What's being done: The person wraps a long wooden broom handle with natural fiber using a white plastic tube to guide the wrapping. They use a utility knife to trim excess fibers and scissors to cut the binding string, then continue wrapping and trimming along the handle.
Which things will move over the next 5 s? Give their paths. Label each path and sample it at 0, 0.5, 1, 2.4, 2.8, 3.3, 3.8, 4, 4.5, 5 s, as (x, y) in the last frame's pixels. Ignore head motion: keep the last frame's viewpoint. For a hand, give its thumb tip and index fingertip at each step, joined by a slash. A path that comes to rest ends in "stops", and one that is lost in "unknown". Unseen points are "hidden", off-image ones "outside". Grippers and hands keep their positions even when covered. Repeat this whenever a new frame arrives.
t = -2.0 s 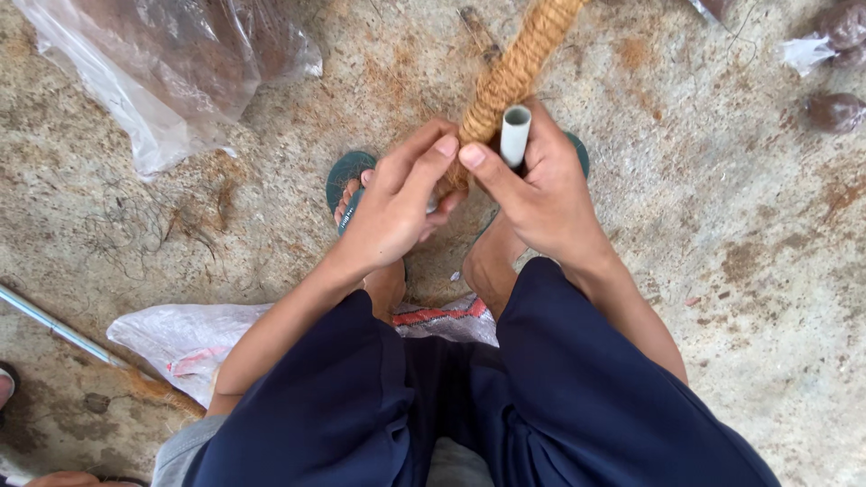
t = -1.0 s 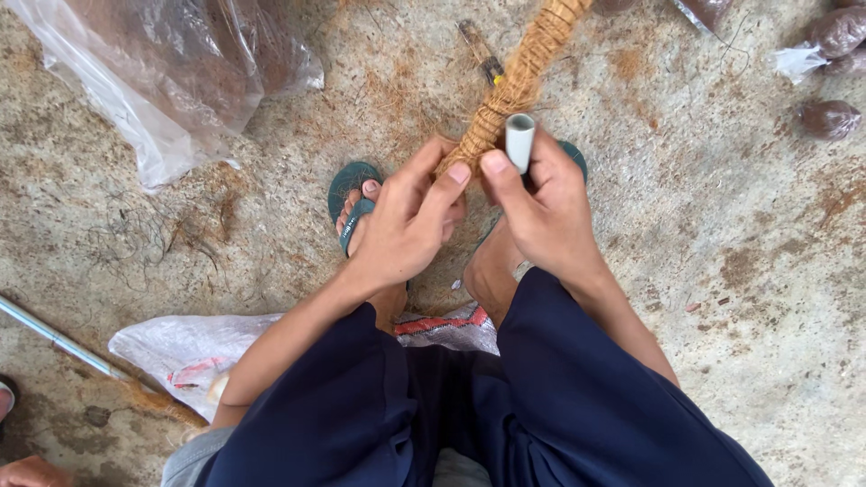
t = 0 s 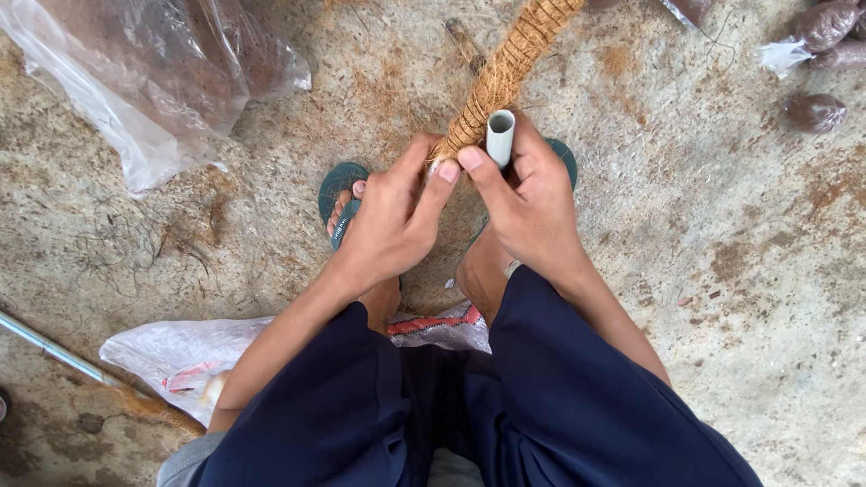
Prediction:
fiber-wrapped pole: (498, 84) (466, 94) (483, 88) (504, 86) (484, 71) (437, 65) (434, 81) (509, 95) (655, 324) (545, 230)
short white tube with black thread: (499, 141) (496, 162) (492, 134) (515, 144) (496, 133) (515, 136) (517, 131) (511, 144) (496, 174) (496, 129)
left hand: (448, 168)/(447, 157) (421, 163)/(440, 195) (434, 147)/(446, 164) (442, 153)/(466, 197) (444, 133)/(473, 123) (409, 128)/(458, 130) (400, 142)/(454, 144) (446, 175)/(476, 188) (423, 256)/(433, 241) (399, 209)/(397, 178)
right hand: (470, 152)/(474, 145) (458, 168)/(469, 156) (458, 144)/(468, 125) (482, 160)/(475, 145) (478, 146)/(479, 134) (496, 139)/(495, 142) (492, 148)/(498, 142) (470, 143)/(475, 144) (466, 181)/(477, 184) (465, 124)/(473, 126)

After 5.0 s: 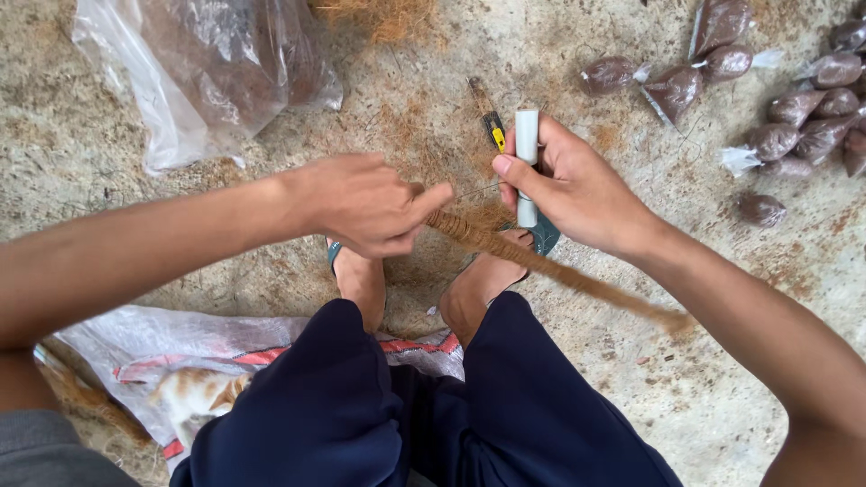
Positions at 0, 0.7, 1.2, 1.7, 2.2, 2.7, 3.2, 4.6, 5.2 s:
fiber-wrapped pole: (548, 268) (624, 171) (558, 106) (533, 113) (515, 116) (503, 118) (510, 107) (498, 115) (525, 125)
short white tube with black thread: (526, 169) (481, 236) (545, 232) (571, 217) (559, 190) (543, 182) (541, 175) (550, 163) (540, 159)
left hand: (418, 222)/(422, 194) (460, 194)/(441, 168) (468, 170)/(451, 147) (470, 174)/(458, 165) (485, 171)/(488, 171) (463, 159)/(484, 168) (469, 163)/(491, 161) (445, 157)/(488, 164) (458, 177)/(493, 178)
right hand: (502, 159)/(506, 162) (469, 244)/(475, 227) (510, 220)/(530, 218) (515, 203)/(544, 214) (510, 183)/(535, 196) (496, 177)/(522, 189) (492, 173)/(518, 180) (526, 166)/(529, 175) (519, 170)/(521, 181)

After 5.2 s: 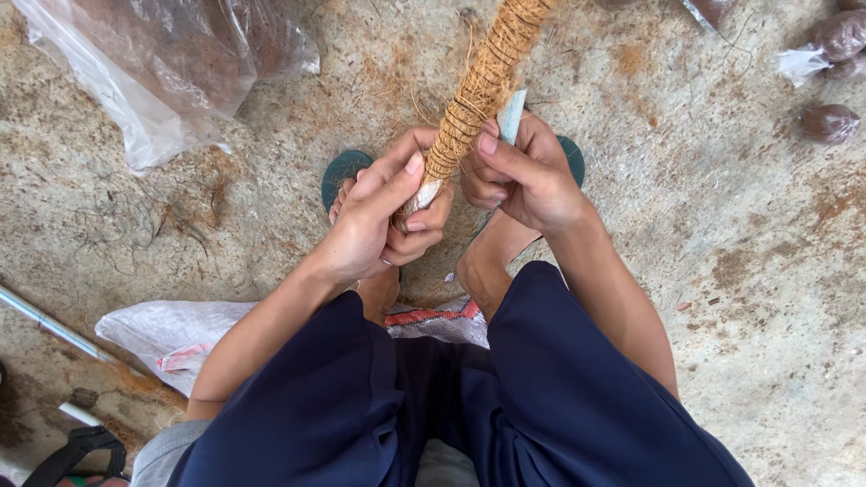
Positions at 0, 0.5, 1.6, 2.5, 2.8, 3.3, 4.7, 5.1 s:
fiber-wrapped pole: (482, 87) (520, 98) (477, 109) (582, 329) (496, 162) (604, 37) (650, 185) (641, 169)
short white tube with black thread: (509, 122) (500, 86) (471, 135) (685, 176) (621, 143) (466, 215) (525, 128) (504, 124)
left hand: (416, 158)/(458, 152) (429, 168)/(451, 178) (410, 175)/(440, 181) (366, 208)/(369, 225) (392, 170)/(412, 152) (406, 145)/(389, 18) (434, 218)/(441, 113) (426, 209)/(438, 89)
right hand: (485, 139)/(493, 150) (471, 131)/(478, 108) (458, 149)/(464, 154) (654, 172)/(637, 184) (578, 183)/(580, 189) (457, 233)/(461, 191) (532, 157)/(505, 127) (557, 123)/(513, 97)

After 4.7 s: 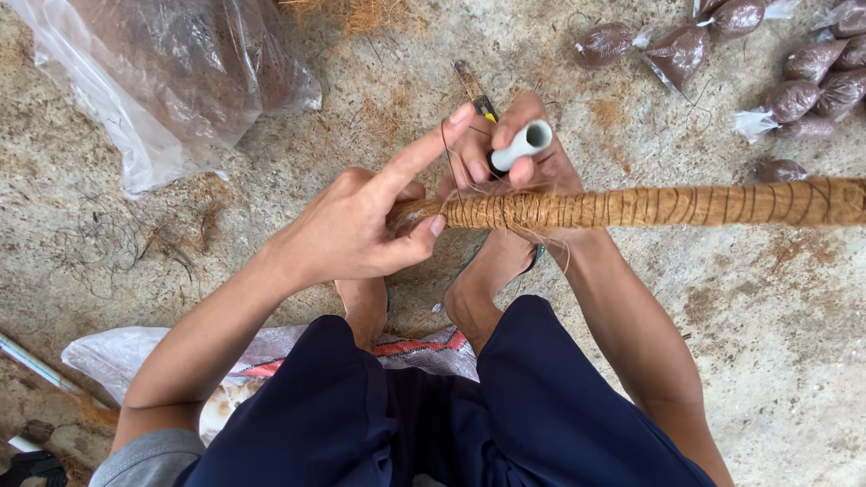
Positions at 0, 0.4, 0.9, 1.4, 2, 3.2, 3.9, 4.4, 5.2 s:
fiber-wrapped pole: (622, 207) (615, 193) (612, 169) (457, 67) (462, 69) (429, 65) (485, 86) (436, 73) (465, 90)
short white tube with black thread: (517, 149) (495, 145) (552, 112) (467, 262) (527, 220) (509, 174) (488, 161) (474, 179) (459, 179)
left hand: (427, 225)/(444, 129) (419, 217)/(440, 108) (414, 203)/(427, 98) (382, 139)/(366, 65) (399, 131)/(407, 113) (390, 123)/(413, 145) (413, 155)/(427, 174) (406, 153)/(408, 146) (419, 193)/(416, 182)
right hand: (523, 175)/(499, 147) (545, 147)/(506, 122) (564, 91)/(534, 110) (432, 252)/(457, 266) (486, 186)/(468, 183) (467, 155)/(492, 199) (457, 143)/(477, 181) (436, 165)/(466, 206) (436, 171)/(453, 200)

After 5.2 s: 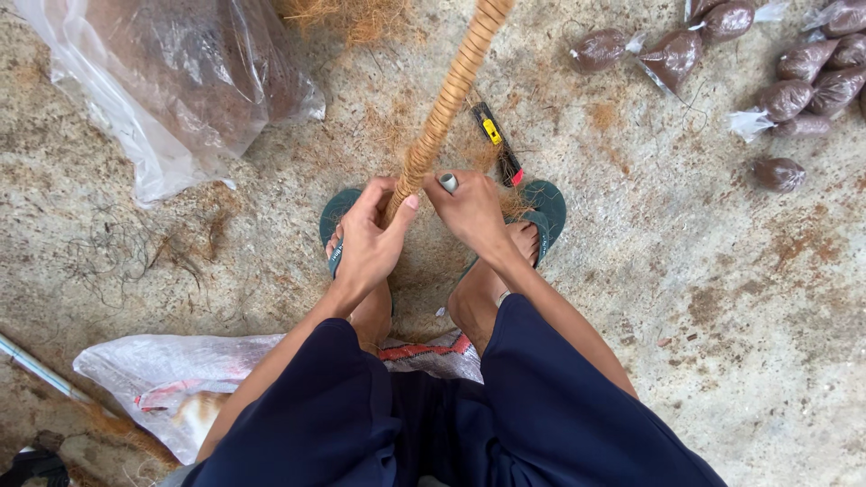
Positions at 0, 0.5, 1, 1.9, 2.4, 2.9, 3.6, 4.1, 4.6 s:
fiber-wrapped pole: (451, 97) (465, 112) (383, 120) (367, 113) (349, 114) stops
black and yellow utility knife: (492, 134) (492, 134) (492, 134) (488, 117) (577, 91) (509, 140) (491, 155) (483, 153) (459, 174)
left hand: (412, 199)/(408, 189) (414, 203)/(407, 193) (363, 162)/(393, 155) (361, 146)/(383, 142) (345, 136)/(368, 131) (348, 139)/(371, 135) stops
right hand: (428, 177)/(446, 205) (431, 183)/(440, 197) (450, 155)/(439, 172) (494, 131)/(511, 113) (567, 83)/(580, 73) (515, 137)/(496, 115) (502, 146)/(486, 166) (498, 149)/(477, 145) (466, 181)/(454, 168)

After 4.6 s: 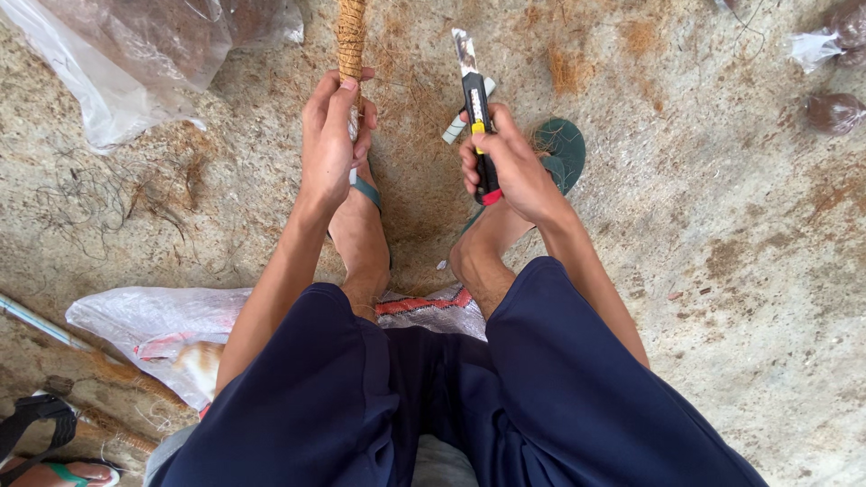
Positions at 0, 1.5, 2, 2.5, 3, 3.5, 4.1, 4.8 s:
fiber-wrapped pole: (350, 49) (366, 66) (372, 75) (369, 70) (392, 45) (400, 34) (404, 43) (429, 48)
black and yellow utility knife: (478, 119) (411, 121) (421, 123) (436, 130) (439, 128) (439, 120) (471, 156) (474, 160)
left hand: (349, 79)/(373, 74) (344, 94)/(343, 56) (349, 90)/(404, 100) (362, 102)/(389, 73) (385, 100)/(396, 89) (398, 106)/(412, 122) (413, 122)/(413, 125) (418, 134)/(411, 134)
right hand: (478, 134)/(464, 119) (414, 128)/(395, 74) (426, 135)/(411, 92) (444, 149)/(437, 112) (425, 137)/(427, 74) (428, 125)/(423, 93) (434, 120)/(419, 115) (446, 125)/(439, 152)

